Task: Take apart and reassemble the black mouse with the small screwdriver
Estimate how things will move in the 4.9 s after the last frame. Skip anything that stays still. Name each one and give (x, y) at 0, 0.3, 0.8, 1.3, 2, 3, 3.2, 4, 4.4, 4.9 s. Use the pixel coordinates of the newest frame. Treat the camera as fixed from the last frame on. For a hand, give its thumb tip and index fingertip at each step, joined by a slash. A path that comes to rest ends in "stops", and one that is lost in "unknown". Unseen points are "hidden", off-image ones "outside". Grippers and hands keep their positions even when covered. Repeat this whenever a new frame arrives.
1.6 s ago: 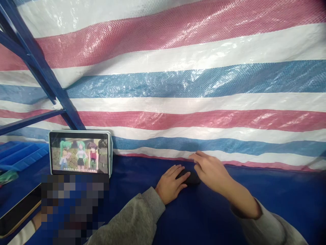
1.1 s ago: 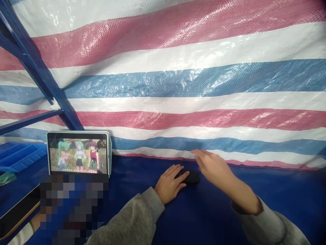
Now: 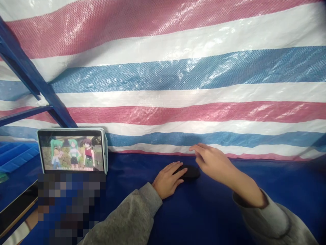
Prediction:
right hand: (199, 155)/(191, 151) (198, 153)/(189, 151) (199, 151)/(192, 152) (200, 156)/(190, 154) (200, 153)/(192, 152) (200, 156)/(190, 153) (198, 153)/(191, 151) (196, 152)/(198, 156) (199, 153)/(195, 150) (200, 151)/(198, 151)

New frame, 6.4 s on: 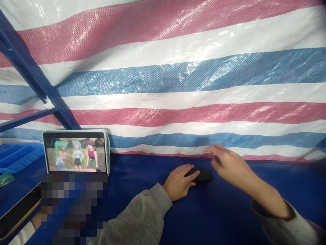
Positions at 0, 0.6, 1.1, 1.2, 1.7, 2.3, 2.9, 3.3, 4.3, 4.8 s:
small screwdriver with red and clear handle: (212, 157) (213, 157) (213, 156) (213, 156) (215, 167) (200, 197) stops
black mouse top shell: hidden hidden hidden hidden (199, 176) (192, 170) (195, 176) (195, 177) (196, 169) (194, 164)
black mouse base: (200, 176) (201, 176) (201, 175) (201, 175) (197, 172) (193, 177) hidden hidden (194, 182) (194, 182)
left hand: (196, 184)/(201, 173) (196, 184)/(201, 173) (196, 184)/(201, 173) (196, 184)/(201, 173) (195, 185)/(199, 169) (189, 173)/(190, 164) (194, 183)/(192, 165) (192, 190)/(192, 166) (190, 176)/(189, 162) (184, 168)/(185, 156)
right hand: (215, 157)/(206, 153) (213, 156)/(205, 152) (215, 156)/(204, 150) (215, 155)/(205, 149) (213, 160)/(205, 155) (213, 199)/(207, 198) (198, 183)/(195, 169) (197, 184)/(194, 169) (203, 172)/(200, 163) (205, 170)/(201, 160)

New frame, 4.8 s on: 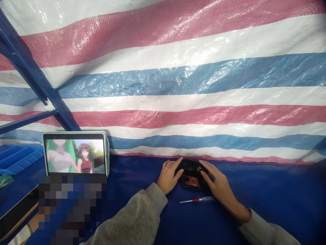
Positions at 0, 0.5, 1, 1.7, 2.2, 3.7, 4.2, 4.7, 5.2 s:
small green and brown circuit board: (191, 182) (191, 182) (194, 178) (199, 171) (199, 173) (198, 173) (198, 174) stops
left hand: (182, 170)/(183, 158) (186, 177)/(186, 168) (190, 179)/(190, 172) (192, 176)/(197, 167) (188, 173)/(198, 168) (194, 177)/(195, 167) stops
right hand: (203, 172)/(199, 162) (202, 172)/(197, 165) (202, 172)/(198, 163) (200, 175)/(199, 164) (200, 177)/(198, 167) (201, 174)/(206, 184) stops

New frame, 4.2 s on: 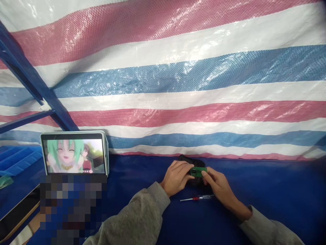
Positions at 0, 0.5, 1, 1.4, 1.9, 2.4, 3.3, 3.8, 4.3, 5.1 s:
small green and brown circuit board: (199, 172) (199, 173) (199, 174) (196, 170) (195, 170) (197, 171) (193, 176) (195, 179) (195, 180) (193, 179)
left hand: (195, 177)/(195, 166) (195, 178)/(195, 168) (195, 178)/(196, 168) (192, 175)/(193, 165) (189, 172)/(192, 164) (192, 175)/(193, 167) (187, 179)/(189, 174) (190, 181)/(193, 176) (190, 181)/(192, 176) (190, 179)/(190, 173)
right hand: (203, 171)/(207, 183) (203, 172)/(207, 184) (203, 173)/(207, 185) (205, 174)/(200, 170) (201, 176)/(197, 166) (202, 174)/(206, 185) (205, 173)/(200, 177) (204, 173)/(199, 178) (204, 173)/(199, 177) (202, 169)/(200, 167)

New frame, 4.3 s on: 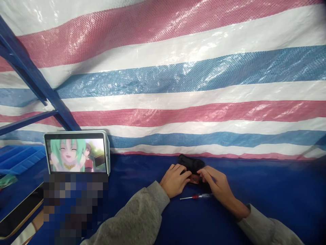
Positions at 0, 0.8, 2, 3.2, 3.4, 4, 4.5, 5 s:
black mouse top shell: (191, 163) (191, 164) (193, 173) stops
black mouse base: (195, 182) (193, 181) (193, 183) hidden hidden hidden (193, 180) (194, 170)
left hand: (190, 180)/(192, 175) (189, 178)/(190, 172) (193, 183)/(190, 163) (190, 187)/(189, 161) (190, 187)/(189, 162) (190, 187)/(189, 162) (191, 184)/(189, 162) (191, 181)/(194, 167)
right hand: (204, 172)/(198, 176) (202, 169)/(199, 167) (203, 173)/(201, 163) (195, 182)/(190, 168) (196, 182)/(191, 168) (196, 181)/(190, 168) (196, 180)/(191, 166) (201, 170)/(198, 163)

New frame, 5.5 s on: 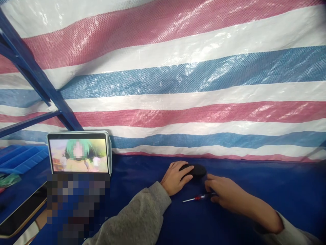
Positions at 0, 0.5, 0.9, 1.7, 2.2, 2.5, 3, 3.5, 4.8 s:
small screwdriver with red and clear handle: (199, 197) (196, 168) (199, 163) (200, 162) (196, 165) (197, 162) (207, 158) (206, 159) (209, 160)
left hand: (191, 176)/(195, 167) (189, 172)/(191, 170) (190, 172)/(189, 170) (189, 171)/(189, 171) (191, 175)/(191, 175) (194, 179)/(193, 167) (193, 181)/(197, 170) (193, 182)/(197, 170) (195, 184)/(199, 172)
right hand: (217, 198)/(211, 196) (199, 164)/(204, 169) (203, 159)/(208, 163) (205, 158)/(209, 163) (198, 164)/(196, 164) (197, 158)/(199, 161) (205, 152)/(210, 157) (205, 155)/(208, 160) (203, 152)/(205, 155)

